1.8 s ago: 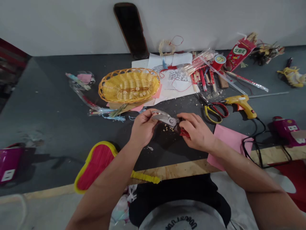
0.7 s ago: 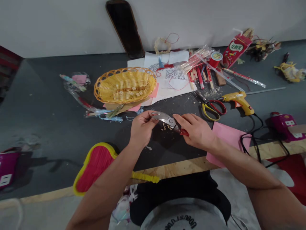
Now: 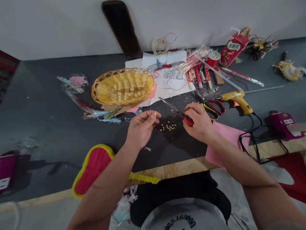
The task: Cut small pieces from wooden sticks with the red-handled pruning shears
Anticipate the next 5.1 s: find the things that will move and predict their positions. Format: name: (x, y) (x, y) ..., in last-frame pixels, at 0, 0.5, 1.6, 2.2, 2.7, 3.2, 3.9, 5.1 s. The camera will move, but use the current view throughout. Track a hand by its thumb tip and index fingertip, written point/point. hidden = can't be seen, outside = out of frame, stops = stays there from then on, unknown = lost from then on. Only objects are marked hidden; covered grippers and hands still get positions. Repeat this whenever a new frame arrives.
red-handled pruning shears: (179, 113) (180, 112) (170, 119) (170, 120) (169, 120) (169, 120) (170, 122) (177, 114)
right hand: (186, 119)/(184, 118) (185, 118)/(190, 121) (182, 125)/(176, 125) (180, 126)/(176, 127) (179, 126)/(176, 126) (179, 126)/(174, 124) (179, 127)/(171, 115) (182, 120)/(185, 122)

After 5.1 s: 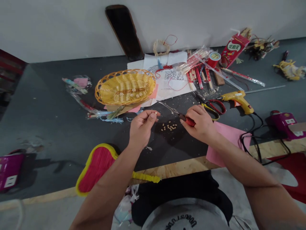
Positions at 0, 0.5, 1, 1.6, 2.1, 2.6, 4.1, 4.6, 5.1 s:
red-handled pruning shears: (178, 114) (177, 116) (175, 116) (186, 104) (206, 98) (194, 96) (170, 121) (169, 122) (189, 103)
short wooden stick piece: (156, 114) (157, 114) (156, 114) (172, 131) (160, 119) (153, 115) (154, 115) (152, 114) hidden
left hand: (156, 113)/(158, 114) (158, 113)/(159, 115) (158, 114)/(159, 115) (173, 130)/(172, 134) (163, 120)/(161, 119) (156, 115)/(155, 113) (155, 114)/(154, 115) (154, 113)/(154, 114) (165, 122)/(167, 123)
right hand: (182, 119)/(185, 122) (182, 120)/(186, 123) (180, 124)/(179, 123) (187, 118)/(185, 117) (195, 115)/(200, 114) (190, 125)/(188, 114) (184, 128)/(177, 129) (181, 128)/(175, 128) (190, 114)/(184, 109)

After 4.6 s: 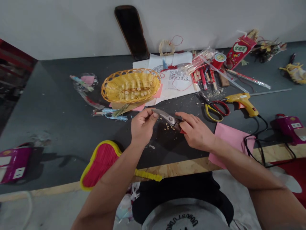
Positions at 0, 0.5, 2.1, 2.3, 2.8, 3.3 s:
red-handled pruning shears: (173, 121) (193, 104) (282, 84) (278, 85) (257, 89) (225, 94)
left hand: (159, 113)/(158, 113) (169, 121)/(170, 123) (161, 114)/(164, 113) (161, 113)/(164, 112) (163, 121)/(166, 117) (172, 124)/(175, 122)
right hand: (184, 128)/(178, 128) (194, 115)/(188, 109) (262, 94)/(271, 90) (256, 94)/(266, 90) (241, 101)/(247, 94) (217, 106)/(218, 101)

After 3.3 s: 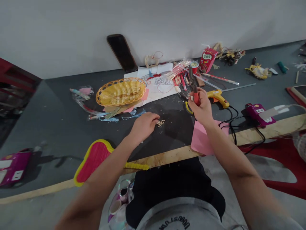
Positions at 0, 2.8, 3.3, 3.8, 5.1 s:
red-handled pruning shears: (193, 89) hidden hidden (221, 79) (183, 100)
red and clear plastic chopstick wrapper: hidden hidden hidden (177, 72) (149, 95)
pair of wooden chopsticks: hidden hidden hidden (172, 72) (143, 98)
left hand: (157, 121)/(160, 119) (172, 79)/(174, 80) (193, 87)/(193, 85) (160, 75)/(165, 73) (130, 106)/(127, 105)

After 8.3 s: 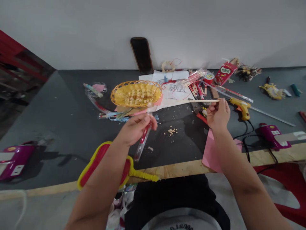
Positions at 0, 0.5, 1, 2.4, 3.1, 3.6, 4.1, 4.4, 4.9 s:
red-handled pruning shears: (198, 109) (198, 109) (198, 109) (197, 109) (196, 104) (196, 105) (196, 104) (199, 102) (196, 104)
red and clear plastic chopstick wrapper: (144, 135) (107, 65) hidden hidden hidden hidden hidden hidden hidden
pair of wooden chopsticks: (198, 101) (183, 107) (179, 112) (160, 112) (145, 120) stops
left hand: (152, 118)/(153, 125) (102, 70)/(101, 70) unknown
right hand: (222, 94)/(218, 103) (207, 99)/(204, 104) (200, 102)/(197, 107) (197, 114)/(196, 115) (194, 112)/(198, 110) (193, 113)/(196, 111) (194, 113)/(198, 111) (194, 115)/(195, 110) (191, 118)/(188, 110)

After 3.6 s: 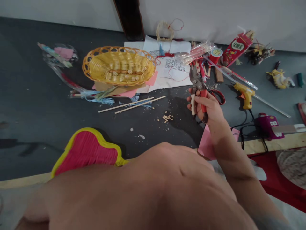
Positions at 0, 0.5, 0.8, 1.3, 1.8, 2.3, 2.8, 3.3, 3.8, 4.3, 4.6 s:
red-handled pruning shears: (199, 87) (200, 85) (205, 83) (201, 85) (177, 101) (167, 109) (167, 109) (167, 110) (167, 109) (177, 103) (199, 88)
small wooden stick piece: hidden hidden hidden hidden (157, 104) (148, 99) stops
right hand: (194, 97)/(197, 95) (195, 97)/(199, 95) (195, 100)/(196, 94) (190, 103)/(188, 94) (183, 114)/(177, 113) (180, 120)/(174, 120) (176, 119)/(173, 118) (178, 120)/(167, 106) (178, 118)/(167, 106) (183, 110)/(184, 111) (193, 99)/(199, 104)

